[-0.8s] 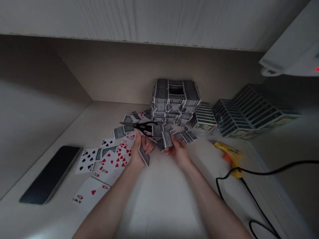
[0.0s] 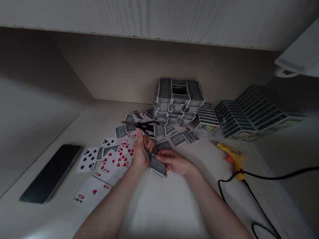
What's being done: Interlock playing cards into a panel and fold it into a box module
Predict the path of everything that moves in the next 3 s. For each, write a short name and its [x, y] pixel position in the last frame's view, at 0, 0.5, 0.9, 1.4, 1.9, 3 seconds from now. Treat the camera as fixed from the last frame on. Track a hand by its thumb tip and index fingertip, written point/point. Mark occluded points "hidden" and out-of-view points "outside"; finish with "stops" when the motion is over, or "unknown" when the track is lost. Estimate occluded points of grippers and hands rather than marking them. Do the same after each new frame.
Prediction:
interlocked grey card panel: [158, 164] [168, 145] [175, 138] stops
seven of diamonds card: [147, 154] [158, 144] [161, 141] [159, 139] [158, 138] [163, 140]
left hand: [138, 129]/[145, 147] [152, 132]/[155, 133] [157, 137]/[154, 135] [154, 136]/[150, 135] [156, 136]/[152, 132] [157, 137]/[160, 135]
right hand: [158, 157]/[157, 161] [173, 140]/[173, 146] [180, 135]/[178, 139] [181, 134]/[180, 133] [176, 136]/[178, 132] [175, 136]/[178, 127]

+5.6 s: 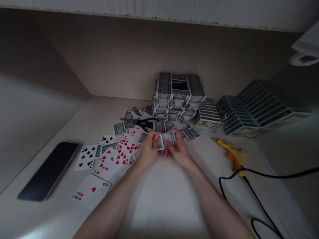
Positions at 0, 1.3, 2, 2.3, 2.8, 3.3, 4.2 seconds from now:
interlocked grey card panel: [168, 140] [177, 134] [181, 130] [175, 133] [170, 136] [168, 137] [167, 140]
seven of diamonds card: [160, 142] [168, 133] [173, 127] [167, 131] [163, 135] [162, 136] [165, 140]
folded grey card piece: [164, 147] [164, 147] [160, 139] [150, 134] [150, 134] [149, 134] [153, 138]
left hand: [158, 136]/[161, 136] [155, 137]/[155, 132] [164, 143]/[160, 130] [158, 133]/[149, 127] [147, 129]/[146, 128] [152, 130]/[146, 128] [157, 133]/[156, 131]
right hand: [165, 141]/[169, 134] [179, 133]/[184, 128] [181, 133]/[189, 129] [177, 134]/[182, 127] [171, 137]/[172, 132] [170, 137]/[169, 131] [174, 140]/[172, 134]

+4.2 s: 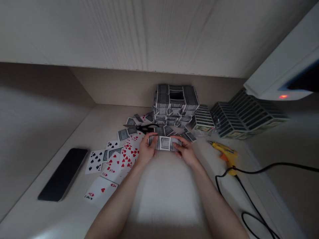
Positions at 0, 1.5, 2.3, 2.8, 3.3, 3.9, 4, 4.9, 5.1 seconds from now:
left hand: [158, 138]/[157, 135] [163, 142]/[161, 140] [163, 144]/[162, 141] [161, 143]/[161, 142] [160, 143]/[161, 142] [162, 144]/[162, 144] [163, 145]/[163, 144] [142, 146]/[136, 137] [148, 148]/[138, 137]
right hand: [173, 143]/[171, 138] [168, 145]/[167, 139] [169, 145]/[169, 142] [169, 146]/[168, 142] [168, 146]/[168, 143] [169, 147]/[168, 144] [170, 147]/[168, 145] [176, 143]/[174, 139] [176, 143]/[174, 139]

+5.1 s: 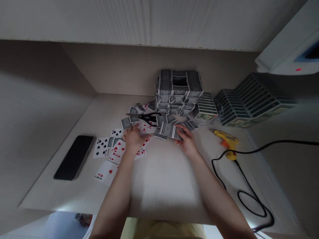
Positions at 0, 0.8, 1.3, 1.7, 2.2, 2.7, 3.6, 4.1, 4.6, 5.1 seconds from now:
interlocked grey card panel: [170, 131] [170, 131] [173, 129] [172, 132] [168, 135] [168, 137] [166, 140] [166, 140] [162, 132] [155, 139]
grey-backed playing card: hidden [152, 130] [150, 127] [148, 128] [151, 134] [150, 139] [153, 142] [150, 133] [148, 124] [144, 124]
left hand: [150, 135]/[140, 125] [153, 134]/[151, 130] [142, 125]/[143, 125] [142, 125]/[142, 124] [151, 128]/[153, 127] [152, 132]/[154, 132] [155, 132]/[159, 133] [155, 134]/[160, 134] [153, 128]/[153, 128] [153, 132]/[154, 125]
right hand: [178, 130]/[176, 127] [177, 130]/[175, 127] [178, 130]/[179, 125] [175, 131]/[176, 128] [171, 135]/[171, 129] [172, 136]/[170, 130] [170, 138]/[168, 134] [170, 138]/[168, 134] [169, 138]/[169, 129] [166, 136]/[170, 126]

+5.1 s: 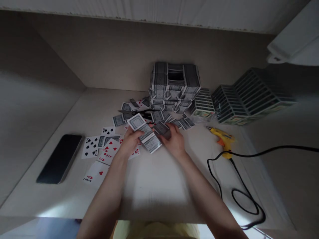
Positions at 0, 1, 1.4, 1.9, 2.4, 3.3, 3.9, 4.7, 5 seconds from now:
interlocked grey card panel: [148, 138] [149, 143] [150, 143] [152, 145] [153, 145] [153, 132] [151, 134] [153, 136] [154, 135]
grey-backed playing card: [137, 123] [157, 128] [159, 130] [161, 134] [160, 137] hidden hidden hidden hidden
folded grey card piece: [162, 129] [171, 127] [173, 124] [171, 126] [169, 129] [169, 133] hidden hidden hidden
left hand: [146, 131]/[147, 123] [152, 133]/[153, 126] [154, 135]/[156, 127] [156, 138]/[159, 131] [156, 138]/[159, 131] [148, 129]/[146, 126] [146, 132]/[145, 128] [148, 133]/[147, 131] [148, 129]/[149, 129]
right hand: [161, 135]/[165, 124] [167, 133]/[173, 121] [172, 129]/[175, 121] [169, 131]/[172, 119] [166, 134]/[168, 122] [166, 136]/[171, 122] [158, 144]/[162, 129] stops

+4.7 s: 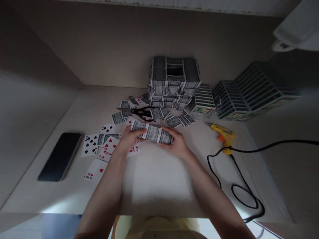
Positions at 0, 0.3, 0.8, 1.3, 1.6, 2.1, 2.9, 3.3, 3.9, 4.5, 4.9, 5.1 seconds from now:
interlocked grey card panel: [152, 133] [153, 132] [152, 132] [153, 132] [155, 132] [169, 118] [160, 126] [160, 141] stops
red diamonds playing card: hidden hidden hidden hidden hidden [150, 135] [137, 126] [140, 127] [149, 129] [152, 130] [154, 131] [150, 127]
folded grey card piece: [173, 122] [173, 122] [173, 122] [173, 122] [173, 122] [173, 122] [173, 122] [173, 122] [173, 123] [167, 125] stops
left hand: [147, 130]/[146, 128] [147, 126]/[149, 126] [141, 120]/[147, 120] [150, 128]/[147, 123] [152, 131]/[148, 125] [148, 130]/[147, 124] [136, 121]/[133, 119] [135, 121]/[135, 118] [147, 127]/[147, 121] [149, 125]/[147, 128] [155, 129]/[154, 125] [157, 133]/[155, 128]
right hand: [159, 145]/[160, 128] [158, 143]/[161, 127] [157, 143]/[161, 129] [158, 143]/[162, 127] [159, 143]/[162, 129] [168, 129]/[175, 123] [162, 137]/[169, 128] [176, 126]/[179, 122] [170, 130]/[178, 117] [166, 132]/[170, 118] [167, 129]/[168, 126] [170, 127]/[170, 126]

